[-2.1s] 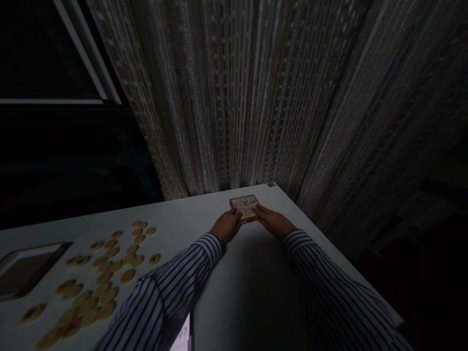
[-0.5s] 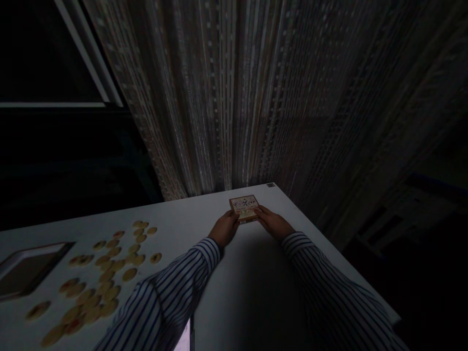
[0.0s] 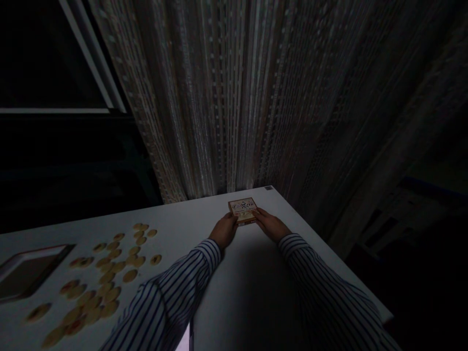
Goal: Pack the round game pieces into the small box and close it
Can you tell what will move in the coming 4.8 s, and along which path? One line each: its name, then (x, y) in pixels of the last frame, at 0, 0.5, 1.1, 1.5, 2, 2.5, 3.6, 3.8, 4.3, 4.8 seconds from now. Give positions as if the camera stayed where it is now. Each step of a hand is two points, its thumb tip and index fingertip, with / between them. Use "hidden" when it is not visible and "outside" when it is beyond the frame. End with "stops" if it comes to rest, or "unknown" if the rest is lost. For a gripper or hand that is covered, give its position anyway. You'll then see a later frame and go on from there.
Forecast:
left hand: (237, 225)/(241, 219) (237, 225)/(240, 220) (237, 224)/(240, 221) (225, 221)/(226, 216) (185, 241)/(189, 235) (149, 312)/(157, 300) (146, 324)/(163, 301) (146, 325)/(162, 303) (140, 329)/(155, 311) (131, 329)/(144, 311)
right hand: (257, 221)/(251, 212) (259, 221)/(253, 213) (259, 221)/(254, 212) (260, 224)/(254, 213) (230, 251)/(221, 242) (194, 308)/(192, 286) (181, 319)/(173, 301) (182, 318)/(174, 302) (199, 301)/(197, 290) (191, 321)/(180, 315)

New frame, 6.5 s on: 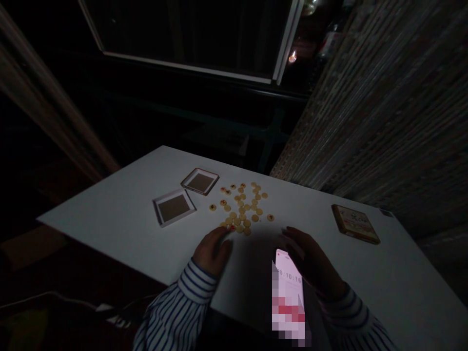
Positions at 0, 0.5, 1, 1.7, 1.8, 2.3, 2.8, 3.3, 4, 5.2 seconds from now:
white open box tray: (174, 207) (174, 207) (174, 207) (174, 206) (175, 207) (175, 206) (175, 207) (174, 206) (174, 203) (194, 201)
left hand: (227, 243)/(228, 229) (191, 229)/(187, 219) (163, 225)/(155, 217) (160, 220)/(156, 215) (159, 220)/(155, 214) (163, 220)/(160, 213) (163, 221)/(161, 213) (161, 221)/(158, 213) (159, 221)/(155, 213) (178, 220)/(174, 210)
right hand: (289, 247)/(284, 233) (255, 226)/(248, 219) (220, 218)/(215, 212) (193, 210)/(191, 206) (191, 209)/(188, 207) (190, 208)/(186, 205) (190, 210)/(185, 205) (192, 210)/(187, 200) (196, 207)/(186, 199) (214, 208)/(208, 200)

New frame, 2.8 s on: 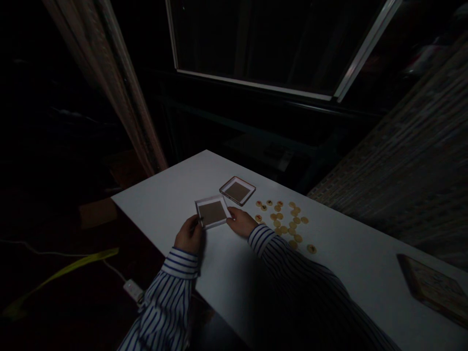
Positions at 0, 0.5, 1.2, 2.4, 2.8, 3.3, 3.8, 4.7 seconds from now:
white open box tray: (213, 213) (213, 211) (214, 209) (234, 212) (244, 215) (253, 217) (263, 221) (286, 227)
left hand: (202, 224)/(200, 215) (200, 224)/(198, 215) (201, 224)/(197, 215) (218, 229)/(215, 217) (228, 231)/(224, 218) (236, 233)/(233, 219) (246, 236)/(243, 222) (268, 244)/(264, 226)
right hand: (228, 220)/(223, 212) (230, 220)/(225, 208) (235, 218)/(227, 208) (255, 225)/(249, 215) (263, 230)/(258, 218) (274, 235)/(270, 221) (284, 241)/(281, 225) (307, 252)/(304, 235)

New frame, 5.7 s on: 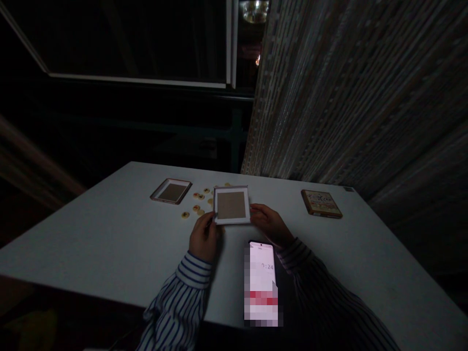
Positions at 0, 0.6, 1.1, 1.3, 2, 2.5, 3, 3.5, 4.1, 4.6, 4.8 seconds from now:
white open box tray: (232, 205) (247, 200) (259, 200) (261, 201) (267, 204) (267, 207) (267, 209) stops
left hand: (214, 223)/(214, 213) (228, 215)/(227, 204) (240, 215)/(241, 205) (243, 217)/(246, 207) (251, 226)/(253, 213) (253, 227)/(254, 215) (255, 227)/(259, 219) (253, 228)/(256, 219) stops
right hand: (251, 220)/(248, 208) (265, 216)/(262, 205) (277, 217)/(274, 208) (280, 217)/(277, 209) (283, 223)/(282, 214) (285, 227)/(281, 218) stops

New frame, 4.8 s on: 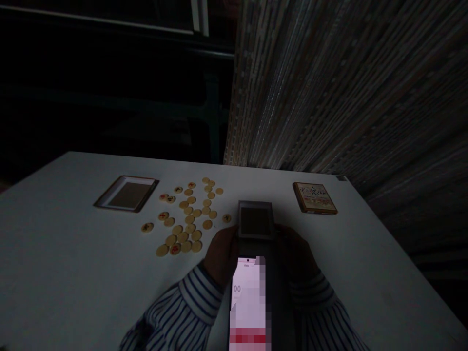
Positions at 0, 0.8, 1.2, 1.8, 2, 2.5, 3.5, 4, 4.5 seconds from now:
left hand: (235, 241)/(241, 226) (225, 231)/(230, 218) (224, 221)/(227, 209) (228, 221)/(231, 212) (227, 220)/(230, 212) (230, 223)/(231, 213) (246, 239)/(251, 228) (247, 237)/(248, 229) (245, 233)/(245, 227)
right hand: (277, 234)/(272, 225) (282, 233)/(277, 223) (282, 231)/(278, 221) (264, 228)/(260, 218) (267, 228)/(262, 219) (269, 229)/(265, 220) (257, 235)/(254, 229) stops

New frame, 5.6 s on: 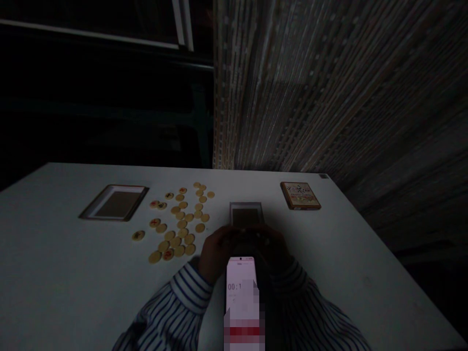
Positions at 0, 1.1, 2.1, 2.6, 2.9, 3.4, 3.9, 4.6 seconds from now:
left hand: (239, 235)/(241, 232) (238, 233)/(240, 230) (230, 230)/(232, 226) stops
right hand: (250, 235)/(246, 231) (248, 238)/(243, 228) (260, 230)/(256, 223) (270, 229)/(265, 220) (267, 230)/(263, 223) (262, 230)/(259, 225) (260, 230)/(259, 226) (263, 233)/(261, 230)

